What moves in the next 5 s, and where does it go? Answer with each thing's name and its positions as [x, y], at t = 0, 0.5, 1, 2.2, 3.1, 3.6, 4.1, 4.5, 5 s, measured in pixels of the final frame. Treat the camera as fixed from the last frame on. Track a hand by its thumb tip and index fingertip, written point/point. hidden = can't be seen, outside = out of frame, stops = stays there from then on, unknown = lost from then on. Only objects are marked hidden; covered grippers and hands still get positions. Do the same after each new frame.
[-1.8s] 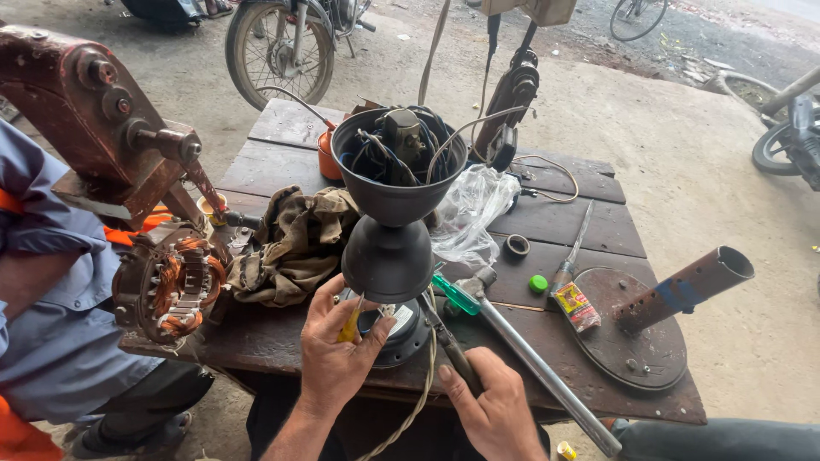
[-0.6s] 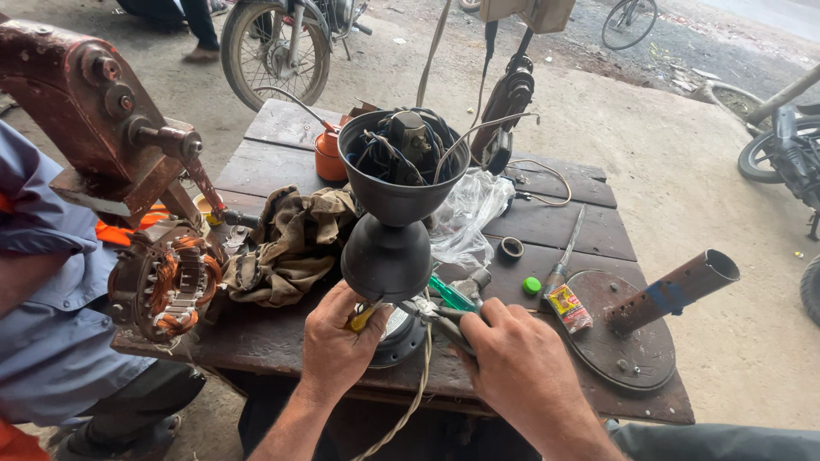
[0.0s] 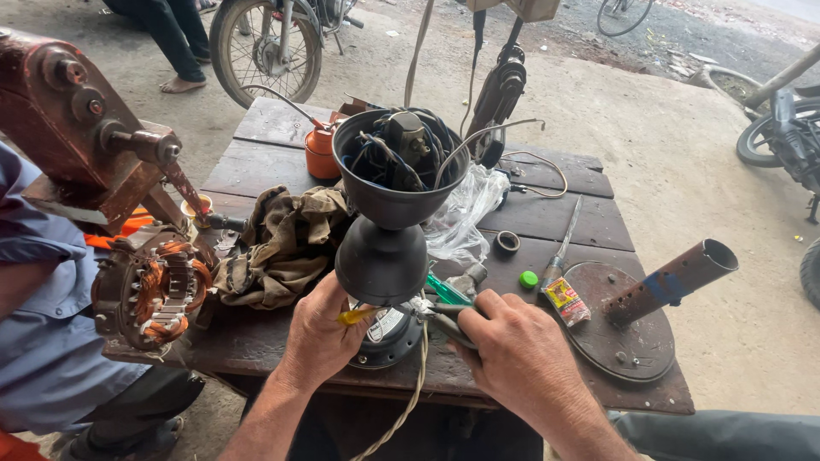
dark-handled pliers: [451, 321] [455, 318] [452, 314] [412, 350] [408, 347] [406, 351] [406, 352] [416, 343] [422, 341]
yellow tester screwdriver: [357, 312] [358, 310] [354, 305] [343, 286] [359, 284] [349, 285] [346, 290] [354, 293] [358, 296]
black ceiling fan motor with rod and canopies: [383, 247] [389, 250] [379, 245] [371, 224] [368, 219] [358, 224] [360, 230] [366, 231] [368, 234]
left hand: [383, 308]/[377, 263] [385, 307]/[384, 293] [374, 306]/[377, 287] [374, 283]/[365, 258] [360, 287]/[378, 277] [357, 290]/[369, 279] [362, 295]/[367, 284] [370, 294]/[373, 287] [374, 296]/[381, 286]
right hand: [450, 348]/[470, 329] [452, 344]/[466, 320] [450, 339]/[461, 322] [443, 369]/[412, 363] [437, 364]/[408, 361] [442, 372]/[405, 370] [441, 367]/[414, 367] [418, 382]/[417, 379] [434, 397]/[409, 358]

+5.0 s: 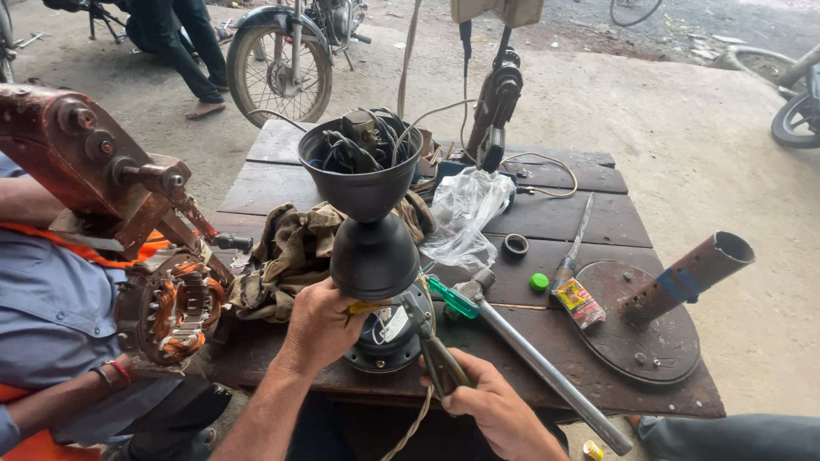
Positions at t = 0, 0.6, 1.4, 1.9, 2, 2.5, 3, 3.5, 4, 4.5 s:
yellow tester screwdriver: [368, 306] [360, 307] [358, 308] [362, 309] [363, 310] [359, 312] [361, 314] [361, 325] [363, 318] [364, 317]
right hand: [446, 404]/[421, 366] [451, 405]/[445, 395] [442, 397]/[428, 342] [442, 397]/[427, 343] [442, 398]/[428, 344] [442, 401]/[432, 345] [451, 395]/[442, 350] [452, 397]/[442, 344] [454, 394]/[442, 341] [448, 395]/[432, 348]

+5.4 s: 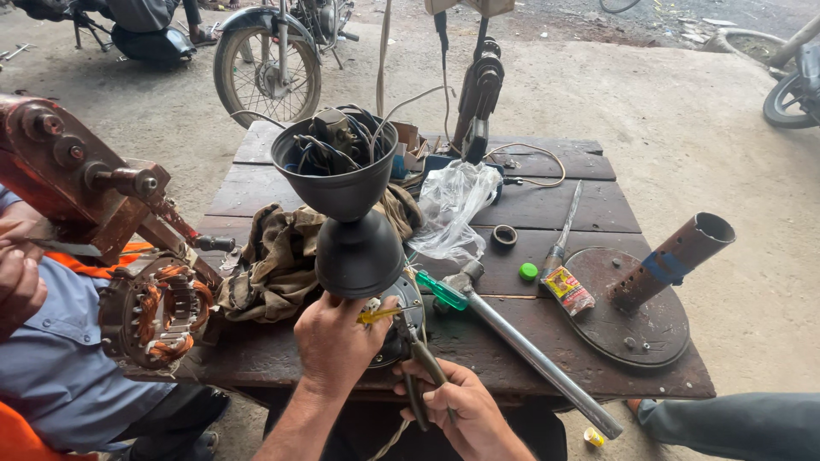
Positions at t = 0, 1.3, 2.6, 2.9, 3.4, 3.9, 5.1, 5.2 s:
dark-handled pliers: [416, 362] [467, 350] [470, 349] [470, 349] [470, 348] [480, 344] [483, 346] [486, 348]
yellow tester screwdriver: [378, 315] [294, 329] [333, 314] [309, 313] [309, 318] [274, 358] [293, 392] [293, 392]
black ceiling fan motor with rod and canopies: [359, 245] [367, 256] [355, 244] [338, 240] [346, 245] [360, 256] stops
left hand: [394, 304]/[378, 280] [334, 314]/[330, 309] [360, 315]/[358, 291] [346, 319]/[343, 300] [349, 320]/[345, 296] [299, 358]/[291, 338] [308, 392]/[304, 379] [308, 394]/[305, 381]
right hand: [429, 398]/[405, 368] [459, 395]/[456, 376] [470, 384]/[479, 356] [470, 385]/[478, 355] [471, 384]/[480, 355] [450, 385]/[441, 377] [484, 380]/[492, 349] [491, 385]/[503, 355]

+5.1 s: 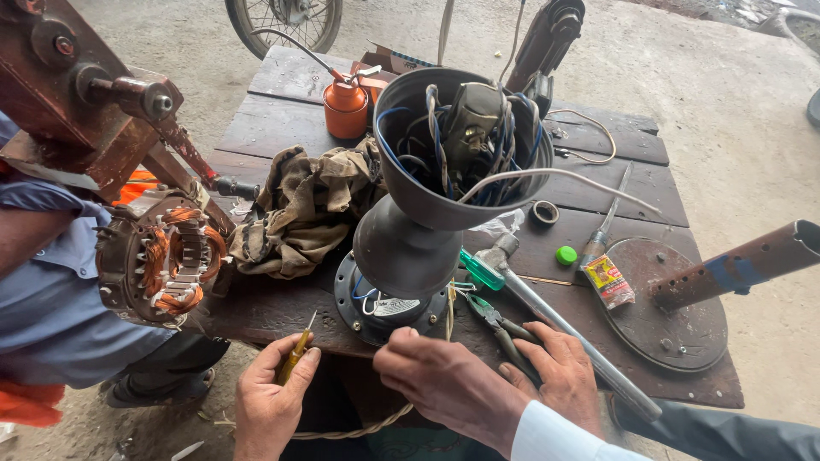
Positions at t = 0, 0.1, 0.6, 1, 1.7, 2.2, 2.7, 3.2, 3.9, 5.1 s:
dark-handled pliers: [504, 333] [503, 333] [502, 329] [510, 333] [565, 373] stops
yellow tester screwdriver: [297, 352] [297, 352] [310, 350] [296, 274] [308, 295] stops
twisted beige electrical cord: [450, 327] [450, 327] [450, 327] [450, 327] [450, 327] [444, 368] [446, 363] stops
left hand: [312, 354]/[308, 339] [312, 356]/[309, 341] [302, 353]/[309, 340] [298, 295]/[294, 260] [386, 324]/[378, 304] [440, 315]/[439, 284] [436, 307]/[437, 301] [435, 313]/[436, 306] [430, 316]/[434, 307] [427, 339]/[432, 324]
right hand: [498, 367]/[510, 335] [503, 370]/[519, 342] [511, 375]/[505, 361] [498, 384]/[498, 358] [451, 309]/[475, 266] [451, 308]/[451, 291] [469, 305]/[472, 280] [447, 308]/[452, 303] [497, 281]/[475, 315] [441, 318]/[443, 312]

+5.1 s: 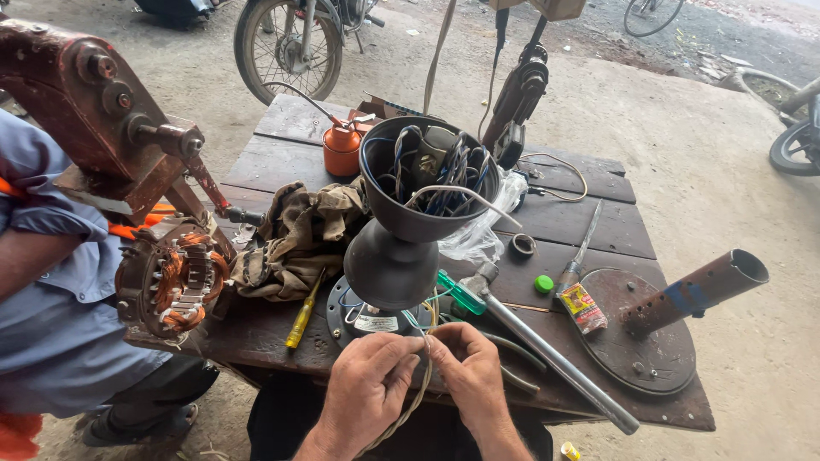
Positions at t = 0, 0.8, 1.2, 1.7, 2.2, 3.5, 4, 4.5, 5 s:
left hand: [415, 358]/[419, 344] [427, 350]/[437, 326] [425, 329]/[434, 322] [425, 321]/[431, 314] [432, 330]/[437, 324] [424, 340]/[430, 329] [423, 337]/[423, 333] [422, 339]/[418, 332] [422, 343]/[416, 336]
right hand: [428, 341]/[430, 336] [437, 339]/[442, 338] [442, 343]/[446, 343] [437, 336]/[445, 321] [441, 338]/[449, 335] [430, 349]/[429, 340] [443, 350]/[433, 336] [435, 349]/[427, 338] [434, 342]/[425, 338]

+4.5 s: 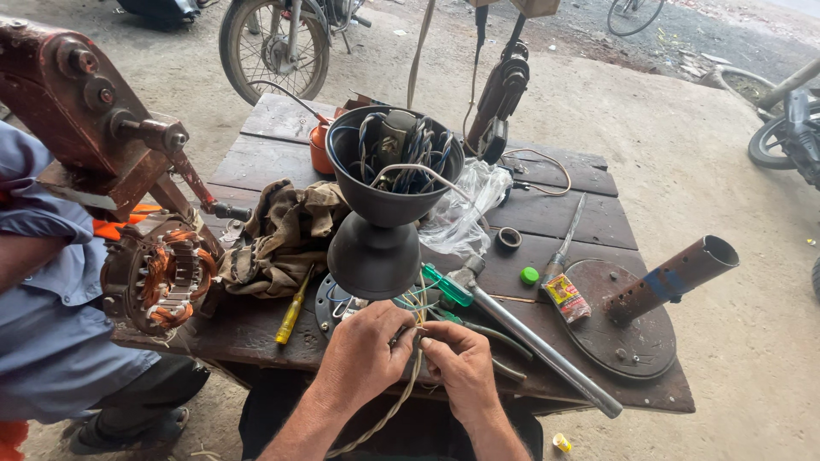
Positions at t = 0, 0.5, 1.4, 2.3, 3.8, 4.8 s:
left hand: [412, 332]/[408, 325] [412, 336]/[406, 329] [411, 334]/[416, 318] [411, 335]/[417, 318] [410, 332]/[413, 314] [397, 344]/[405, 327]
right hand: [425, 342]/[417, 331] [424, 335]/[415, 332] [430, 333]/[422, 337] [424, 339]/[417, 335] [422, 340]/[435, 323] [412, 339]/[406, 352]

